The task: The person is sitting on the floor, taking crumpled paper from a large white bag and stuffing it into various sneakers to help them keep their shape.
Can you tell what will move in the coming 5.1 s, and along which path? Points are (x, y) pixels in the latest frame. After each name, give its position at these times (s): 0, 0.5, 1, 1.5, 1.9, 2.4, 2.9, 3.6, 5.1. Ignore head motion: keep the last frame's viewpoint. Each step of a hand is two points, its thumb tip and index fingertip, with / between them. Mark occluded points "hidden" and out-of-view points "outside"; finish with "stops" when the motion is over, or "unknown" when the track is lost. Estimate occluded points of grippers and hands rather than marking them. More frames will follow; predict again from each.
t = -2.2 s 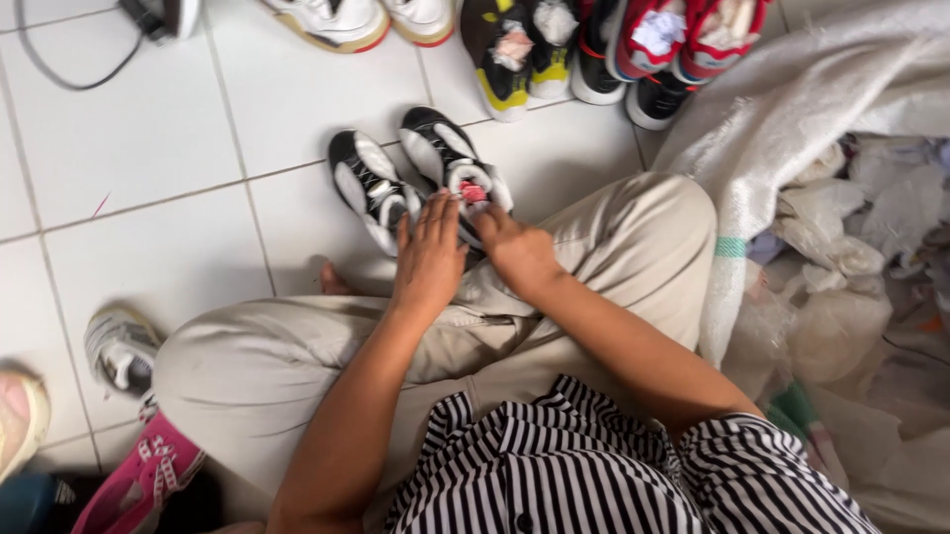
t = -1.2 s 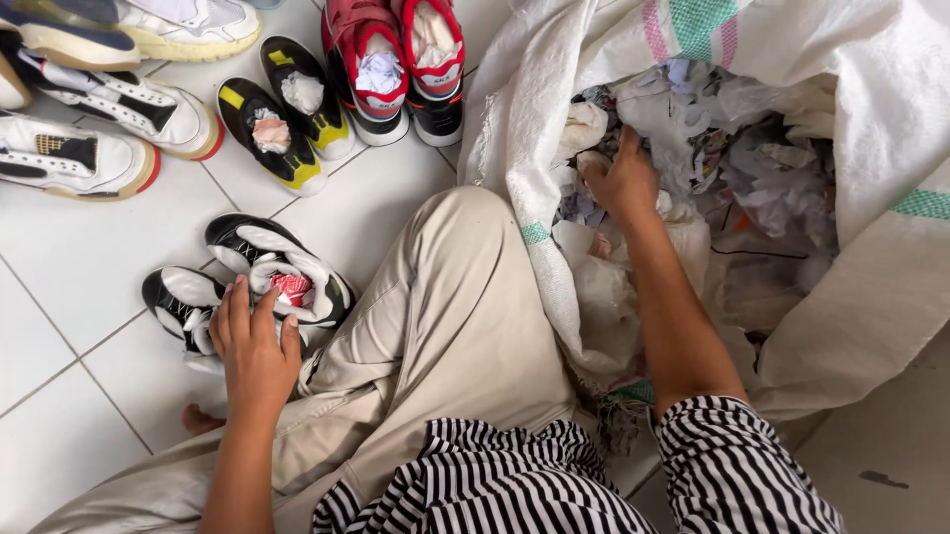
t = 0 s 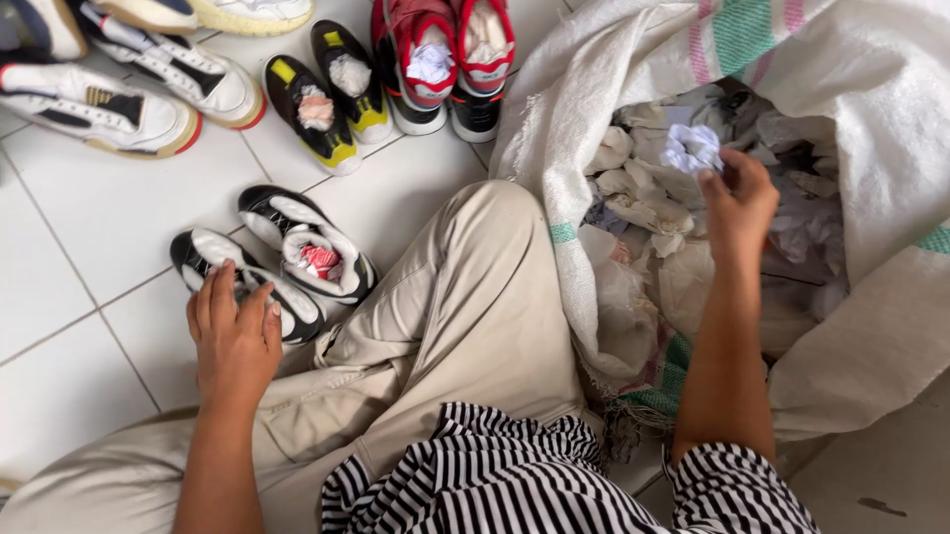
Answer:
black and white high-top sneaker: (237, 279) (215, 292) (208, 286) (216, 287) (216, 285) (217, 276) (240, 276) (237, 269) (232, 262)
bluish-white crumpled paper: (690, 148) (299, 291) (250, 303) (270, 312) (256, 304) (238, 293) stops
left hand: (273, 301)/(266, 286) (248, 320)/(206, 299) (260, 320)/(220, 303) (261, 312)/(233, 310) (260, 315)/(224, 307) (248, 312)/(224, 302) (269, 305)/(233, 309) (264, 312)/(231, 301) (315, 318)/(317, 287)
right hand: (702, 175)/(717, 154) (333, 280)/(308, 266) (258, 287)/(246, 285) (281, 299)/(267, 296) (268, 291)/(262, 296) (280, 319)/(245, 301) (346, 251)/(360, 209) (304, 274)/(325, 231) (706, 222)/(702, 202)

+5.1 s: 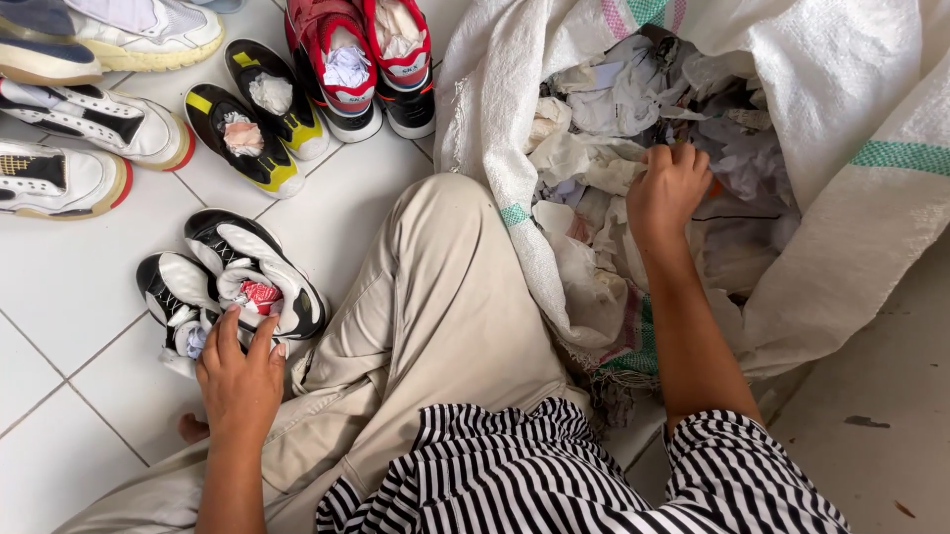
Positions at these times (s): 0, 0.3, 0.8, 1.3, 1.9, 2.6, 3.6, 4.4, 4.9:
black and white high-top sneaker: (181, 303) (181, 303) (181, 303) (181, 303) (181, 303) (181, 303) (181, 303) (163, 323) (142, 332)
black and white high-top sneaker with red stuffing: (255, 273) (255, 273) (255, 273) (255, 273) (255, 273) (255, 273) (255, 273) (255, 273) (226, 264)
cream crumpled paper wad: hidden hidden hidden hidden (640, 73) (282, 359) (247, 356) (300, 217) (249, 281)
left hand: (277, 350)/(272, 320) (276, 352)/(272, 322) (278, 347)/(272, 321) (276, 352)/(271, 320) (275, 353)/(268, 321) (302, 365)/(214, 338) (256, 349)/(244, 327) (239, 348)/(218, 333) (274, 337)/(215, 326)
right hand: (651, 179)/(644, 160) (558, 187)/(575, 178) (582, 170)/(580, 154) (589, 91)/(592, 61) (628, 80)/(631, 80) (244, 338)/(225, 319) (257, 384)/(222, 366) (298, 227)/(297, 202) (272, 295)/(254, 292)

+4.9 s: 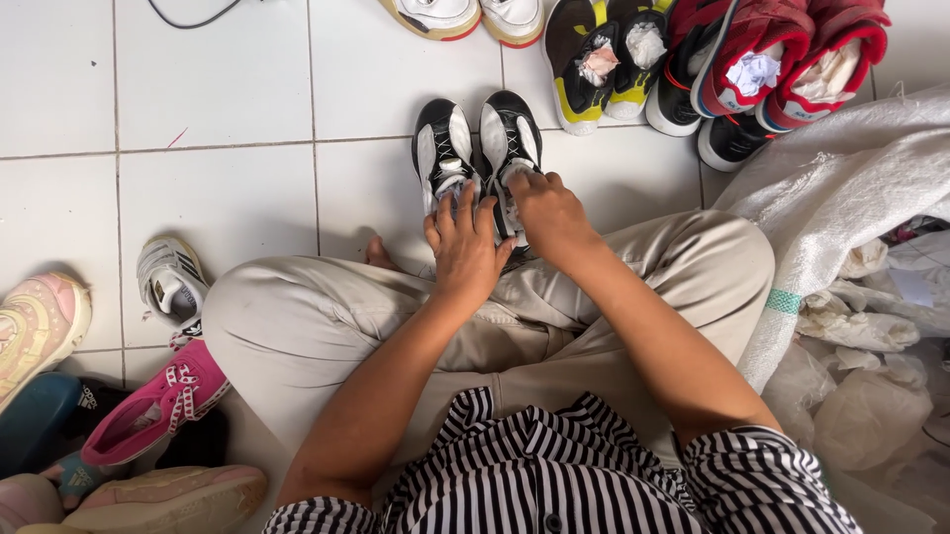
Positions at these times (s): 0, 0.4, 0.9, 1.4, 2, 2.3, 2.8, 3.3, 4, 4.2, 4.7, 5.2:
black and white high-top sneaker: (445, 160) (445, 160) (445, 160) (445, 160) (444, 165) (446, 167) (455, 167) outside (634, 11) (625, 15) (624, 20) (617, 21)
black and white high-top sneaker with red stuffing: (512, 154) (512, 153) (513, 164) (513, 164) (513, 165) (514, 165) (516, 166) (683, 11) (704, 19) (698, 22) (688, 48) (688, 48)
cream crumpled paper wad: (520, 181) (519, 190) (517, 201) (518, 203) (711, 58) stops
red velcro sneaker: (827, 65) (827, 65) (827, 65) (827, 65) (827, 65) (827, 65) (827, 65) (827, 65) (827, 65) (827, 65) (848, 84) (874, 49)
left hand: (512, 240)/(492, 200) (512, 244)/(492, 199) (509, 264)/(491, 211) (504, 263)/(485, 214) (499, 257)/(477, 208) (492, 252)/(458, 208) (480, 230)/(457, 218) (629, 101)/(601, 91) (667, 79)/(646, 60) (657, 91)/(637, 67) (647, 97)/(622, 32) (643, 97)/(619, 37)
right hand: (529, 206)/(519, 193) (519, 201)/(512, 184) (533, 238)/(512, 220) (521, 246)/(516, 208) (516, 248)/(518, 225) (507, 248)/(527, 216) (504, 241)/(532, 217) (652, 113)/(711, 89) (680, 88)/(742, 51) (671, 91)/(735, 50) (825, 138)/(922, 99) (858, 81)/outside

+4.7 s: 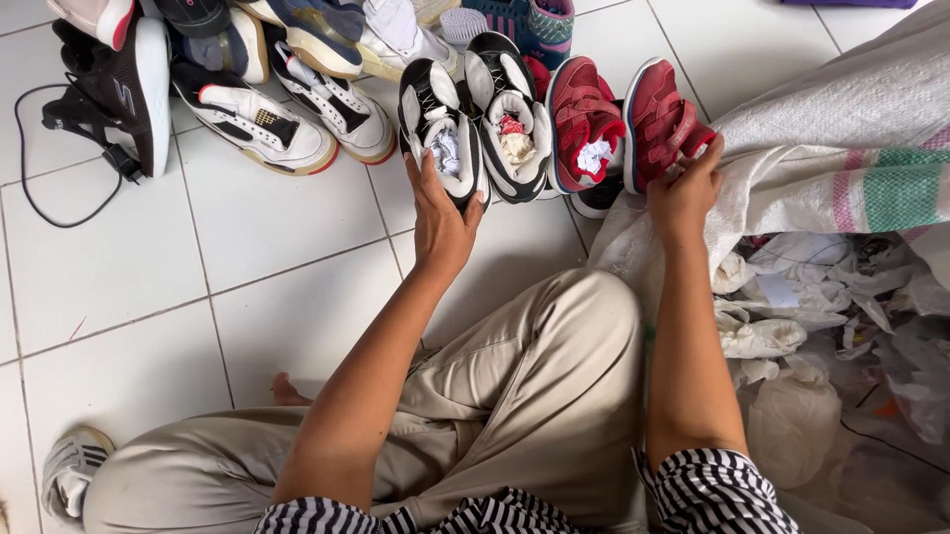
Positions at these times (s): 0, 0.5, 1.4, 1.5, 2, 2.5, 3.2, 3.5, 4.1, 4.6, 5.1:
black and white high-top sneaker: (441, 131) (439, 131) (437, 137) (435, 141) (433, 168) stops
red velcro sneaker: (663, 128) (669, 97) (649, 112) (649, 116) (655, 127) hidden hidden hidden hidden hidden hidden
left hand: (478, 193)/(428, 150) (476, 192)/(429, 154) (476, 202)/(420, 159) (475, 203)/(419, 159) (452, 280)/(424, 218) outside outside outside outside outside outside
right hand: (661, 178)/(721, 131) (663, 128)/(727, 91) (618, 169)/(653, 132) (614, 178)/(643, 140) (605, 174)/(666, 145) (216, 368)/(180, 342) outside outside outside outside outside/(76, 531)

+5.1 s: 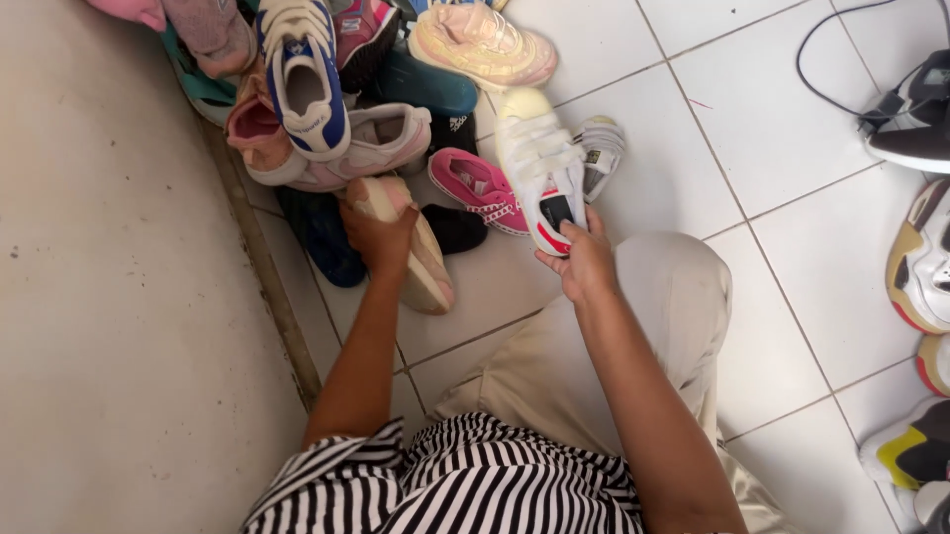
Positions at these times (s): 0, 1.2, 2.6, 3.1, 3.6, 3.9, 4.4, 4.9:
pink and cream sneaker: (482, 46) (482, 46) (483, 47) outside outside (879, 375) (798, 353) (811, 360)
pink and cream sneaker: (407, 245) (418, 259) (444, 258) (610, 249) outside (890, 453) (822, 416) (844, 437)
left hand: (416, 209)/(348, 203) (457, 155)/(451, 129) (455, 64)/(456, 58) (561, 19)/outside (917, 387)/(929, 355) (810, 422)/(836, 404) (786, 384)/(802, 358) (801, 379)/(798, 339)
right hand: (565, 221)/(582, 203) (564, 204)/(574, 202) (473, 252)/(459, 256) (655, 307)/(642, 311) (912, 484)/(918, 523) (861, 469)/(863, 487) (803, 458)/(839, 461) (835, 488)/(840, 484)

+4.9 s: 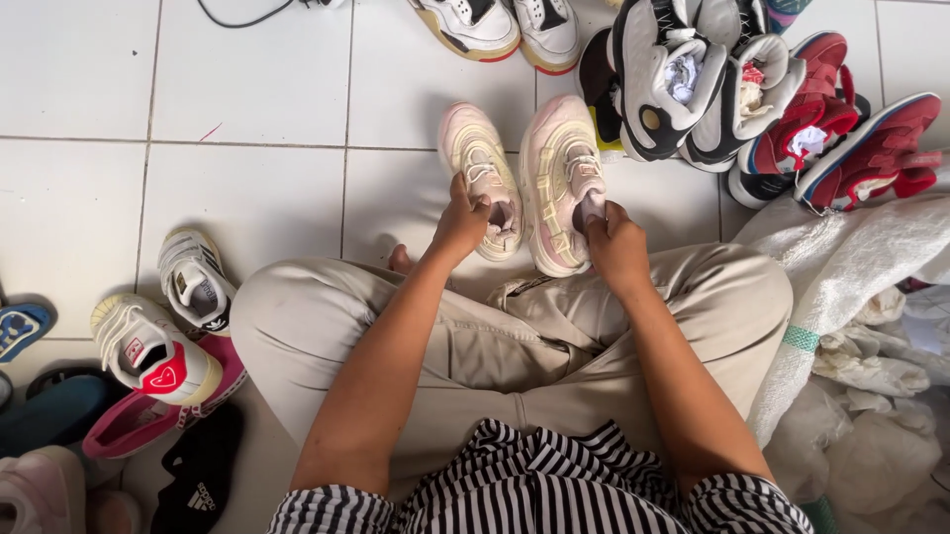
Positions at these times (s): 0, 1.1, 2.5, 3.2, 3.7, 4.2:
pink and cream sneaker: (479, 178) (429, 190) (473, 177) (472, 164) (471, 172) (471, 172)
pink and cream sneaker: (563, 184) (486, 176) (535, 194) (529, 181) stops
left hand: (487, 200)/(460, 175) (441, 203)/(419, 180) (525, 247)/(515, 189) (521, 235)/(521, 206) (513, 224)/(519, 205) (516, 233)/(521, 200)
right hand: (598, 219)/(603, 206) (482, 255)/(489, 217) (557, 205)/(556, 191) (752, 270)/(756, 247) (884, 338)/(923, 321) (879, 326)/(933, 310)

